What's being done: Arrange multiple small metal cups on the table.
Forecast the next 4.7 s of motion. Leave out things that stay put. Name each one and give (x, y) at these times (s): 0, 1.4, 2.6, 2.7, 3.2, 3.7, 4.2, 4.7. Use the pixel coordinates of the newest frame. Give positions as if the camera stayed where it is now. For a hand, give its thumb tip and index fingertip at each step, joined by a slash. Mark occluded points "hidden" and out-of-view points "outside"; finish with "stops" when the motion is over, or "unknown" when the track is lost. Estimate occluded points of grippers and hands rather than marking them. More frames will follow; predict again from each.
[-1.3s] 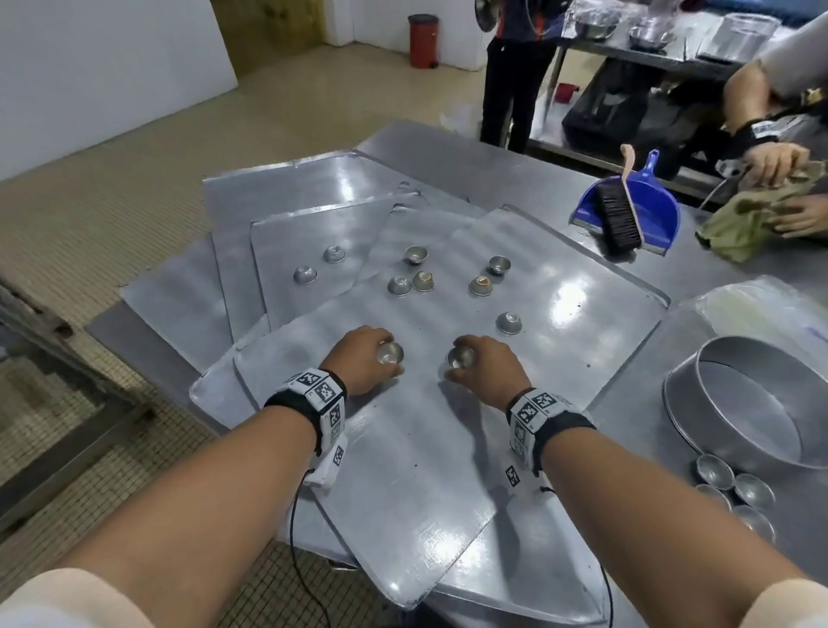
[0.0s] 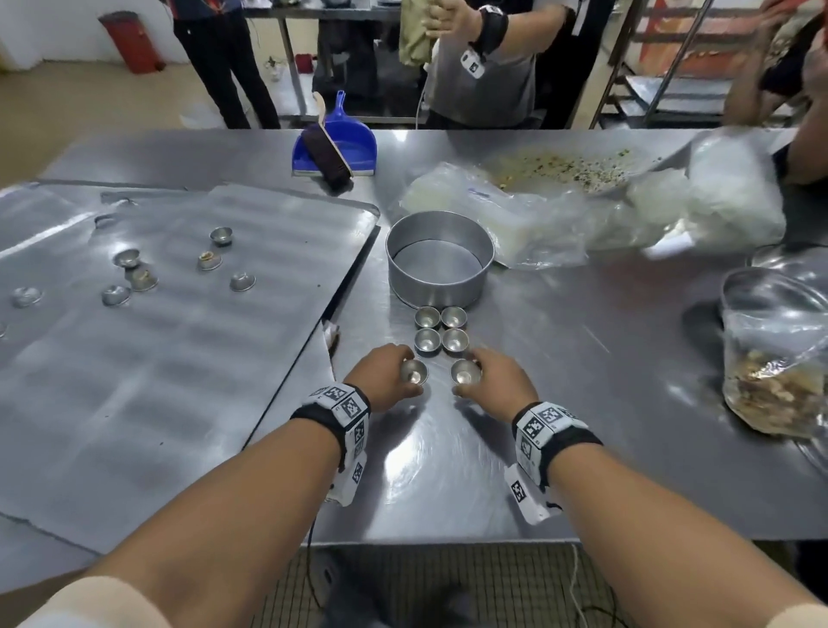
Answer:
small metal cup: (414, 372) (428, 365) stops
small metal cup: (116, 295) (116, 295) (116, 295) (116, 295) (116, 295) (116, 295) (125, 296) (147, 310)
small metal cup: (242, 281) (242, 281) (242, 281) (242, 281) (242, 281) (242, 281) (241, 279) (226, 293)
left hand: (422, 389)/(410, 368) (431, 376)/(425, 359) (429, 363)/(416, 343) (428, 350)/(412, 329) (275, 306)/(260, 304) (139, 306)/(125, 292) (117, 302)/(118, 288) (148, 314)/(143, 295)
right hand: (453, 389)/(462, 358) (453, 382)/(465, 363) (459, 358)/(473, 344) (460, 343)/(469, 335) (314, 298)/(327, 291) (234, 286)/(248, 272) (239, 284)/(240, 272) (218, 299)/(226, 279)

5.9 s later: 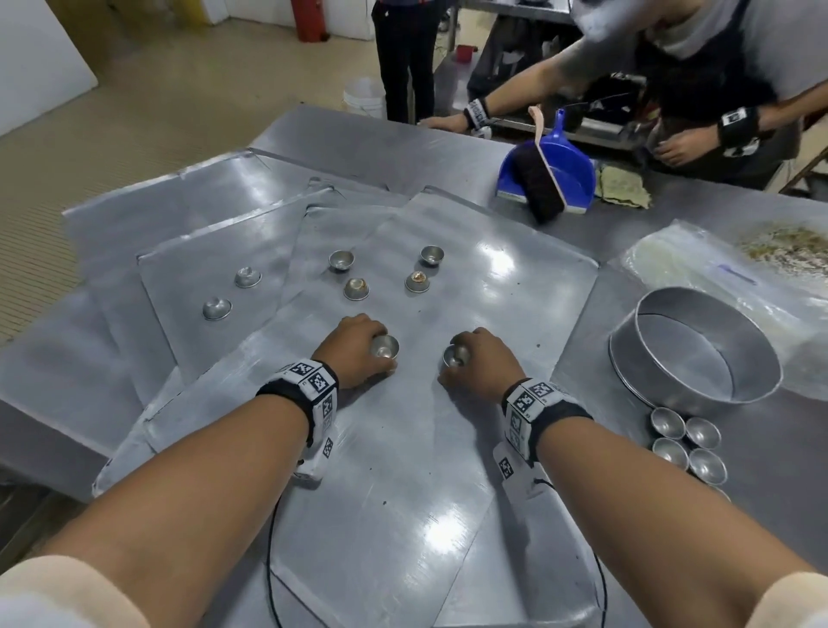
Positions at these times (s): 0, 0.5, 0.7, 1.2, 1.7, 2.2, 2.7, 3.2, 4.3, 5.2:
small metal cup: (384, 347) (515, 391) (601, 446) (678, 560) (665, 559) (666, 547) (674, 535) (674, 532) (682, 537) (682, 537)
small metal cup: (455, 356) (583, 409) (664, 460) (737, 566) (713, 572) (713, 561) (711, 546) (712, 542) stops
left hand: (394, 365)/(384, 339) (531, 419)/(518, 380) (616, 481)/(605, 431) (693, 593)/(682, 542) (686, 598)/(664, 521) (677, 572)/(648, 520) (681, 558)/(654, 514) (682, 558)/(651, 512) (677, 511)/(640, 469) (352, 327)/(339, 300)
right hand: (447, 366)/(451, 350) (562, 430)/(572, 407) (643, 481)/(657, 447) (720, 592)/(732, 542) (710, 601)/(720, 539) (719, 592)/(726, 548) (721, 577)/(729, 535) (722, 567)/(725, 537) (748, 510)/(747, 504) (429, 298)/(439, 286)

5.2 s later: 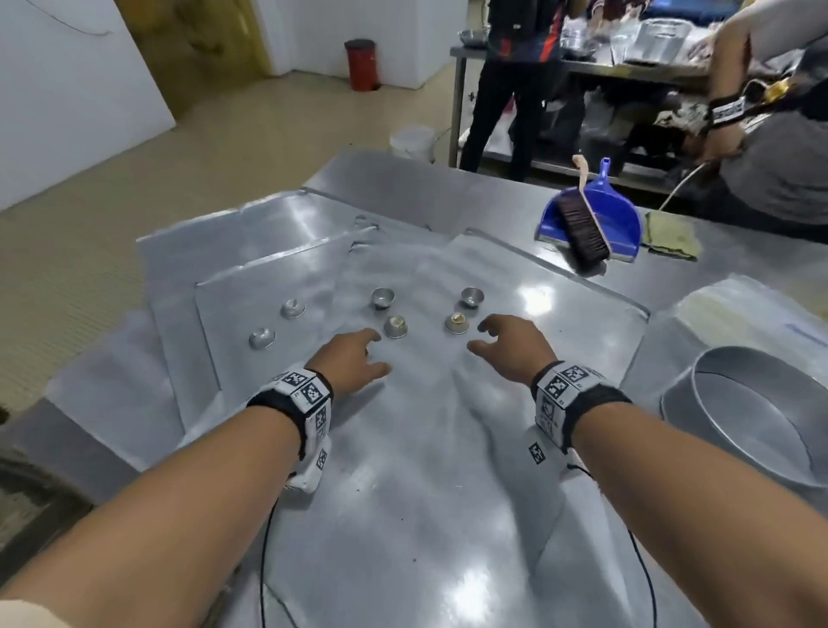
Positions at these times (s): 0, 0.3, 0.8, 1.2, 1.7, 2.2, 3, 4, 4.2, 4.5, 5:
small metal cup: (396, 326) (396, 326) (396, 330) (398, 342) (391, 367) (397, 378) (664, 531) outside outside outside outside
small metal cup: (457, 322) (457, 322) (454, 328) (449, 343) (448, 370) (465, 389) (751, 572) outside outside outside outside
left hand: (390, 366)/(378, 337) (401, 344)/(392, 312) (403, 335)/(392, 329) (403, 349)/(403, 327) (400, 377)/(388, 360) (410, 394)/(401, 366) (684, 564)/(653, 512) outside outside outside outside
right hand: (469, 342)/(479, 330) (462, 327)/(469, 304) (452, 332)/(457, 325) (442, 348)/(448, 331) (431, 377)/(444, 353) (455, 400)/(464, 374) (728, 589)/(732, 549) outside outside outside outside

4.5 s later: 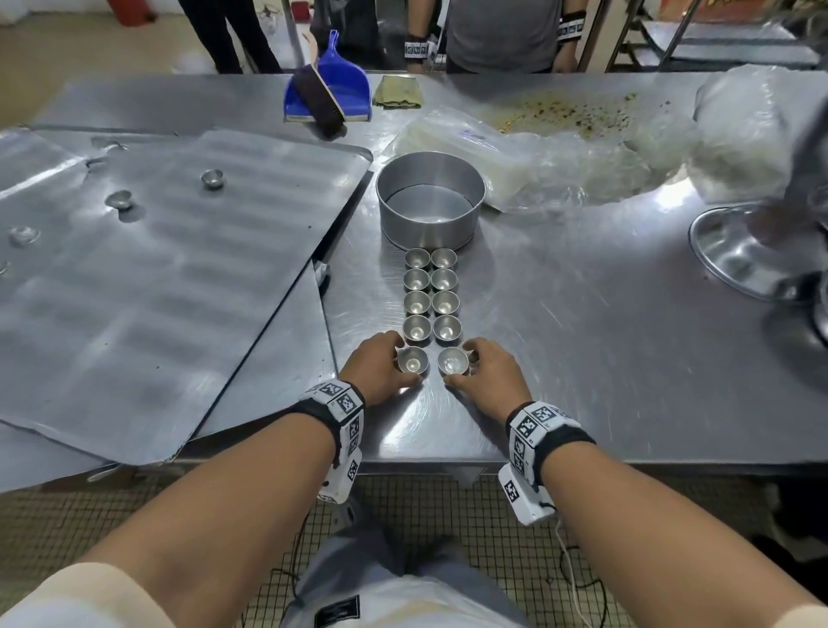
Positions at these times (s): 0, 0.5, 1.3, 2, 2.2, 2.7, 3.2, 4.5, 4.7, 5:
small metal cup: outside outside outside outside outside outside outside outside (6, 260) (33, 277)
small metal cup: (119, 201) (119, 201) (119, 201) (119, 201) (119, 201) (119, 201) (119, 201) (114, 211) (107, 221) (101, 246)
left hand: (423, 379)/(405, 350) (424, 370)/(411, 347) (425, 371)/(412, 345) (393, 306)/(378, 289) (334, 273)/(318, 268) (90, 278)/(76, 277) outside (6, 265)/outside (14, 265)/(3, 259) (39, 286)/(19, 283)
right hand: (444, 378)/(461, 348) (444, 370)/(456, 348) (443, 368)/(454, 345) (428, 293)/(441, 284) (360, 266)/(377, 248) (145, 245)/(168, 232) (85, 220)/(106, 210) (103, 214)/(116, 207) (93, 227)/(110, 221) (83, 254)/(101, 243)

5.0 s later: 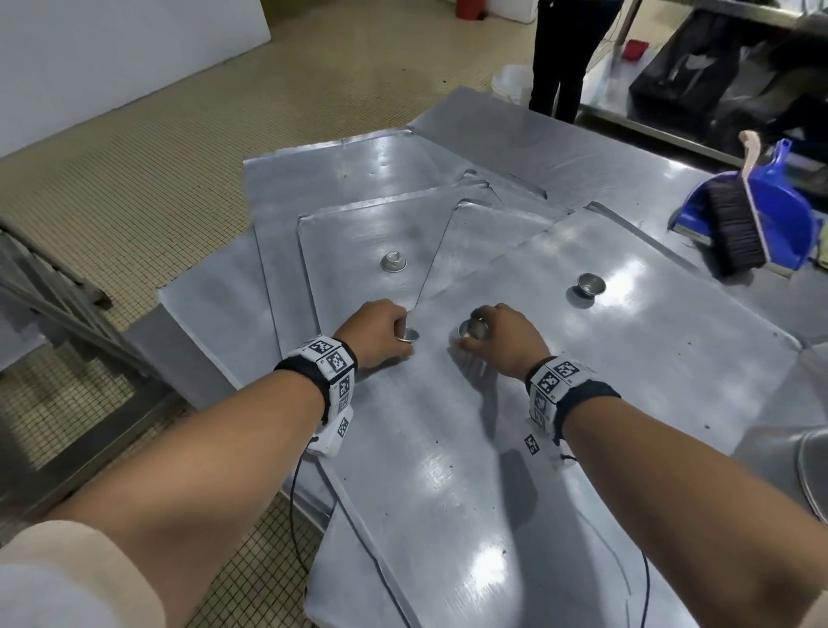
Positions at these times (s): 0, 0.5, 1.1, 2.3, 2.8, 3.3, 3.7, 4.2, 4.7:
small metal cup: (406, 334) (406, 344) (550, 393) outside outside outside outside outside outside
small metal cup: (474, 330) (472, 357) (630, 433) outside outside outside outside outside outside
left hand: (409, 349)/(395, 339) (418, 364)/(409, 331) (564, 422)/(550, 386) outside outside outside outside outside outside
right hand: (460, 337)/(471, 322) (468, 364)/(472, 350) (612, 439)/(624, 432) outside outside outside outside outside outside

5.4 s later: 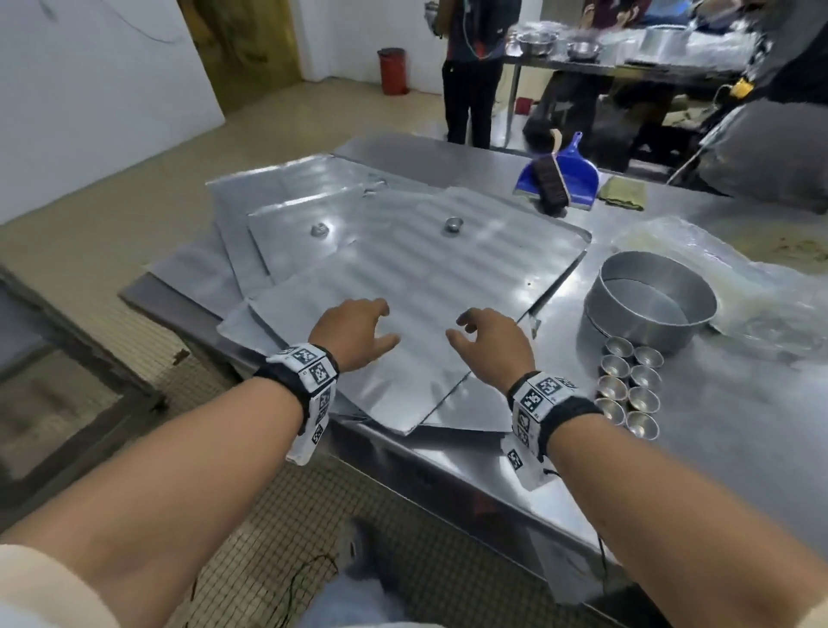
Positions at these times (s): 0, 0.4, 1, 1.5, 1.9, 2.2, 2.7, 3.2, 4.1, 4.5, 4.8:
small metal cup: (320, 230) (320, 230) (320, 230) (320, 230) (322, 229) (325, 228) (356, 223) (355, 259) (446, 316) (515, 374) (567, 417)
small metal cup: (454, 225) (454, 225) (454, 225) (454, 225) (449, 226) (446, 227) (421, 240) (403, 266) (496, 336) (591, 399) (649, 440)
left hand: (400, 335)/(385, 314) (332, 283)/(320, 268) (347, 216)/(343, 203) (390, 215)/(386, 206) (345, 223)/(339, 208) (324, 228)/(326, 230) (359, 221)/(366, 220) (361, 271)/(353, 269) (458, 326)/(459, 303) (529, 385)/(525, 354) (578, 438)/(564, 409)
right hand: (451, 328)/(458, 323) (373, 275)/(385, 273) (388, 217)/(399, 218) (432, 207)/(441, 209) (430, 219)/(440, 208) (442, 230)/(443, 219) (411, 246)/(417, 235) (396, 272)/(401, 265) (475, 337)/(492, 329) (567, 402)/(584, 387) (621, 448)/(639, 422)

